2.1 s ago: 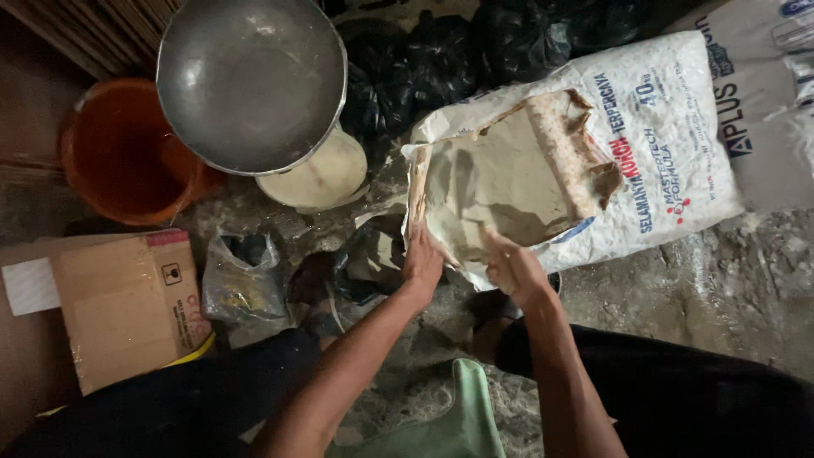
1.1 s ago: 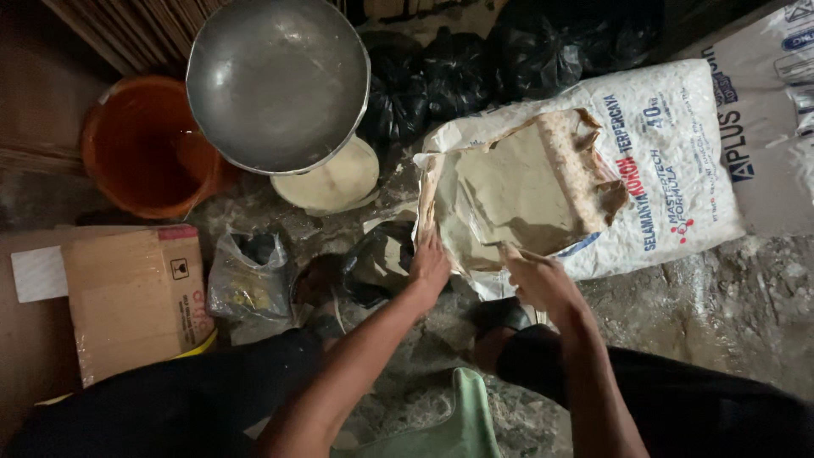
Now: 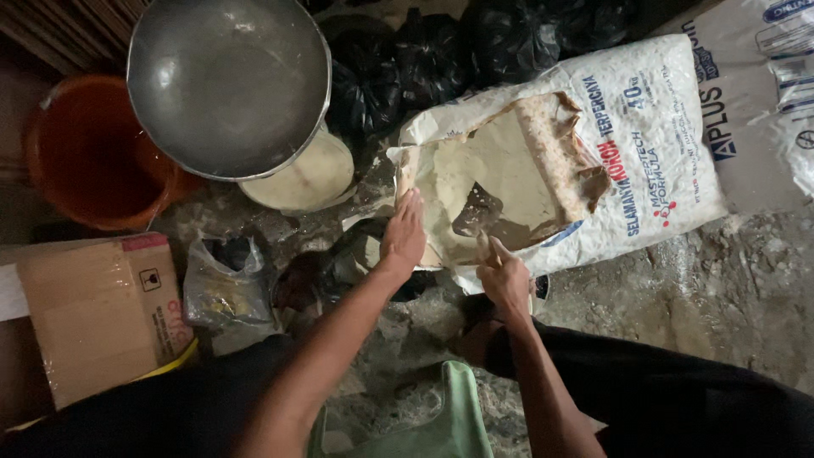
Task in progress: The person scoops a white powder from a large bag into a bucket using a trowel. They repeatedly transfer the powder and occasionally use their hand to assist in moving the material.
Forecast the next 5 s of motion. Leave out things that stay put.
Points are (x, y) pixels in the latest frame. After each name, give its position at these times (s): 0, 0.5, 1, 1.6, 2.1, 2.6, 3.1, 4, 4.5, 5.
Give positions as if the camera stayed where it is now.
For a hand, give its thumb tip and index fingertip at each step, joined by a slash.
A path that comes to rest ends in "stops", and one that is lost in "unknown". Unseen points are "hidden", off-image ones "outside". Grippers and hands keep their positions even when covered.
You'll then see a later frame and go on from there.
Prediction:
metal trowel with wooden handle: (480, 224) (481, 223) (493, 250) (394, 315) (370, 290) (364, 287) (391, 339) (498, 183) (464, 202) (451, 204)
left hand: (426, 231)/(421, 202) (430, 237)/(426, 203) (362, 241)/(368, 205) (329, 264)/(316, 234) (332, 260)/(314, 236) (332, 261)/(317, 239) (334, 257)/(317, 236) (426, 224)/(425, 191) (421, 220)/(416, 184) (415, 217)/(409, 184)
right hand: (481, 273)/(489, 238) (482, 286)/(497, 253) (501, 330)/(516, 288) (446, 400)/(436, 343) (405, 327)/(393, 292) (386, 337)/(385, 314) (437, 417)/(438, 366) (503, 245)/(511, 209) (473, 256)/(481, 229) (459, 258)/(471, 237)

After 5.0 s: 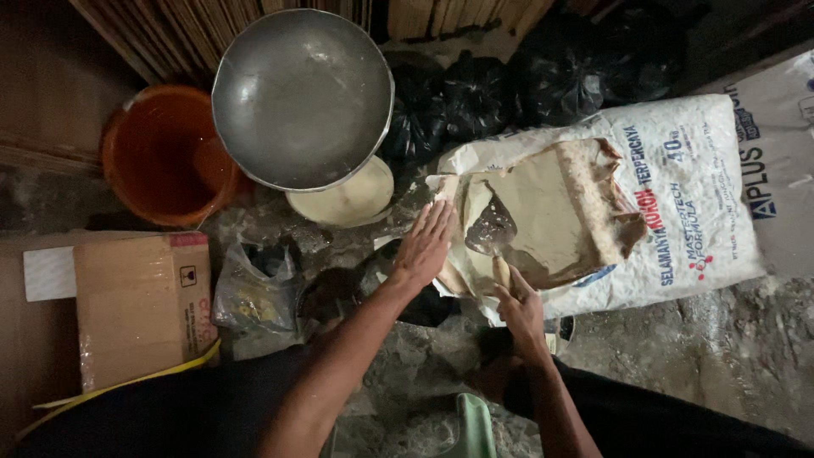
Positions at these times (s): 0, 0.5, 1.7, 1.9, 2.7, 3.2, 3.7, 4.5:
metal trowel with wooden handle: (491, 233) (514, 259) (400, 313) (402, 299) (405, 338) (513, 304) (489, 259) (494, 256)
left hand: (456, 242)/(454, 209) (454, 250)/(456, 215) (364, 296)/(368, 260) (364, 297)/(367, 262) (360, 299)/(367, 258) (419, 268)/(441, 240) (447, 243)/(455, 209) (444, 247)/(448, 212)
right hand: (495, 286)/(507, 267) (520, 327)/(535, 300) (424, 357)/(420, 321) (429, 355)/(417, 323) (440, 407)/(448, 359) (551, 377)/(552, 338) (497, 311)/(507, 286) (496, 317)/(512, 290)

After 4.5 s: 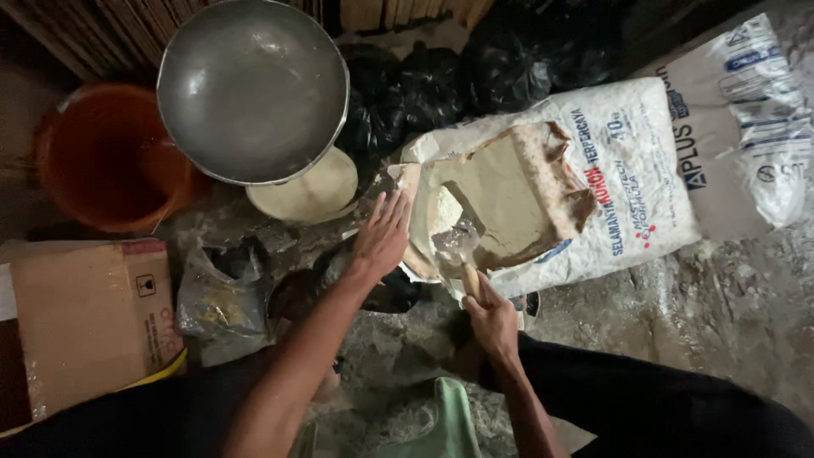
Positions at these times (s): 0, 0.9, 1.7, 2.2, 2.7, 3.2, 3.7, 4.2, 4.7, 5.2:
metal trowel with wooden handle: (457, 239) (471, 283) (392, 295) (386, 286) (374, 290) (406, 307) (472, 250) (456, 237) stops
open black plastic bag: (379, 281) (379, 281) (379, 281) (379, 281) (379, 281) (379, 281) (379, 281) (379, 281) (369, 275) (362, 274)
left hand: (408, 235)/(409, 200) (360, 259)/(357, 225) (332, 291)/(326, 256) (326, 298)/(326, 258) (343, 305)/(330, 270) (340, 302)/(328, 268) (332, 308)/(328, 271) (329, 290)/(292, 262) (333, 287)/(320, 266) (335, 292)/(324, 275)
right hand: (462, 297)/(476, 271) (498, 388)/(507, 344) (427, 356)/(424, 317) (400, 347)/(397, 316) (378, 363)/(383, 351) (428, 406)/(434, 352) (463, 315)/(483, 289) (397, 297)/(386, 271) (403, 278)/(407, 265) (385, 256)/(389, 254)

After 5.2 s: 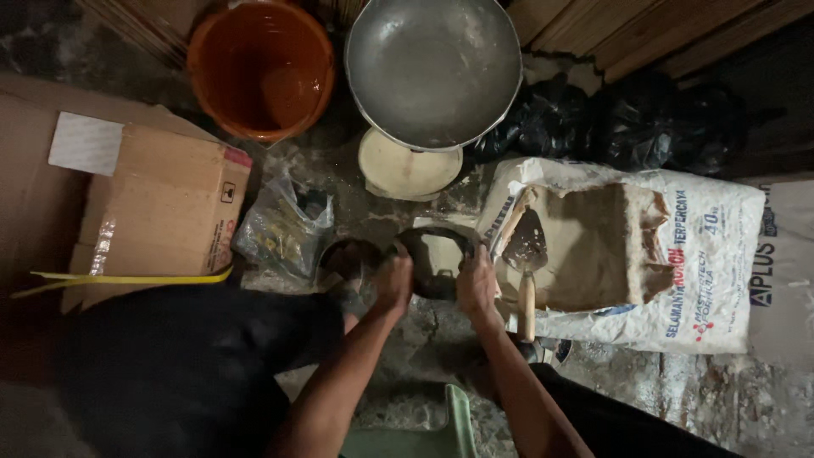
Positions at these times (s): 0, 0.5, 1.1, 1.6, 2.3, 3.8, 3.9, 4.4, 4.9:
open black plastic bag: (436, 260) (444, 273) (459, 279) (461, 231) (468, 30) hidden hidden (452, 103) (453, 78)
left hand: (399, 265)/(395, 246) (399, 265)/(393, 262) (387, 265)/(391, 227) (380, 187)/(377, 144) outside unknown
right hand: (468, 251)/(471, 251) (483, 273)/(484, 268) (540, 266)/(540, 264) (546, 171)/(543, 183) outside unknown

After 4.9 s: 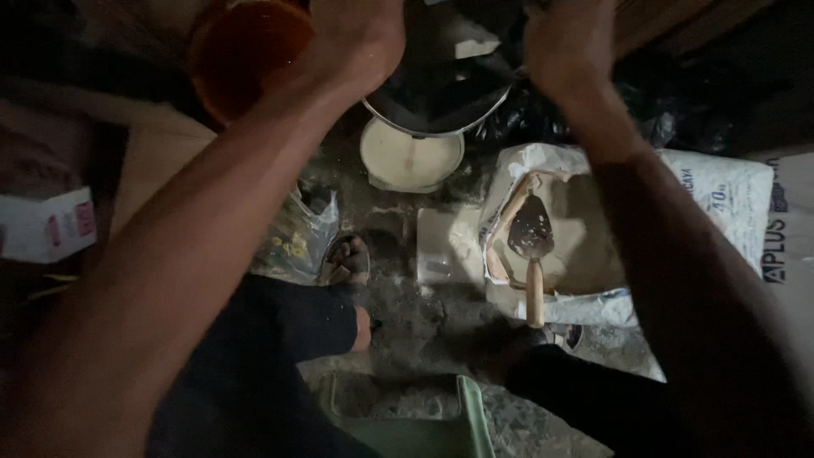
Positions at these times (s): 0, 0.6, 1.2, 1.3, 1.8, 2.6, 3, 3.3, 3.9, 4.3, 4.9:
metal trowel with wooden handle: (532, 243) (532, 243) (532, 243) (532, 243) (532, 243) (532, 243) (529, 248) (536, 256) (565, 245) (550, 243) (545, 244)
open black plastic bag: (448, 70) (464, 273) (448, 274) (449, 271) (446, 274) (447, 268) (463, 278) stops
left hand: (422, 72)/(417, 72) (431, 214)/(419, 232) (471, 218)/(455, 233) (468, 217)/(456, 230) (466, 256)/(469, 251) (435, 255)/(446, 231) (478, 250)/(476, 240) (511, 234)/(525, 218) (506, 230)/(522, 192) (505, 228)/(518, 190) (499, 223)/(513, 192)

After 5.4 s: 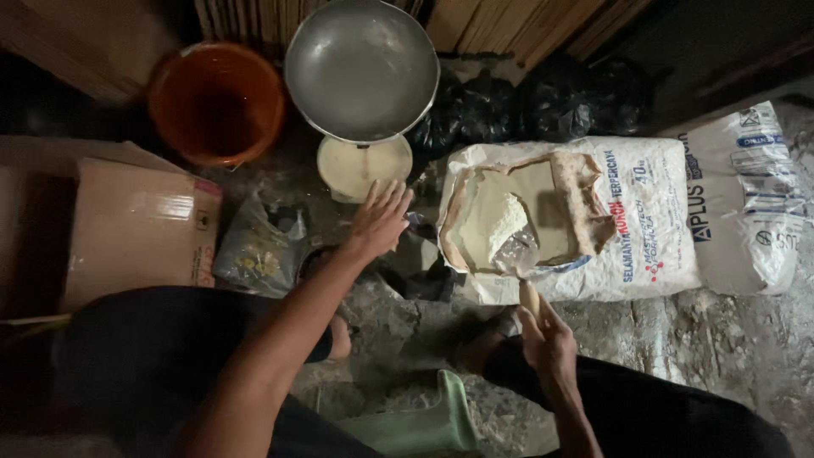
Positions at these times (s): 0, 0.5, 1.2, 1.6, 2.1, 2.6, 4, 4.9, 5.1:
metal trowel with wooden handle: (515, 251) (458, 277) (434, 266) (424, 259) (427, 259) (409, 251) (422, 257) (425, 264) (426, 269)
left hand: (408, 222)/(410, 189) (391, 232)/(392, 201) (404, 217)/(392, 205) (402, 224)/(397, 209) (398, 221)/(396, 209) (399, 231)/(394, 216) (386, 229)/(374, 222) (388, 272)/(385, 227) (395, 270)/(400, 236)
right hand: (521, 310)/(533, 291) (497, 341)/(499, 314) (474, 306)/(473, 283) (450, 282)/(451, 265) (447, 301)/(452, 290) (419, 288)/(431, 285) (434, 298)/(433, 278) (441, 314)/(438, 291) (446, 325)/(447, 296)

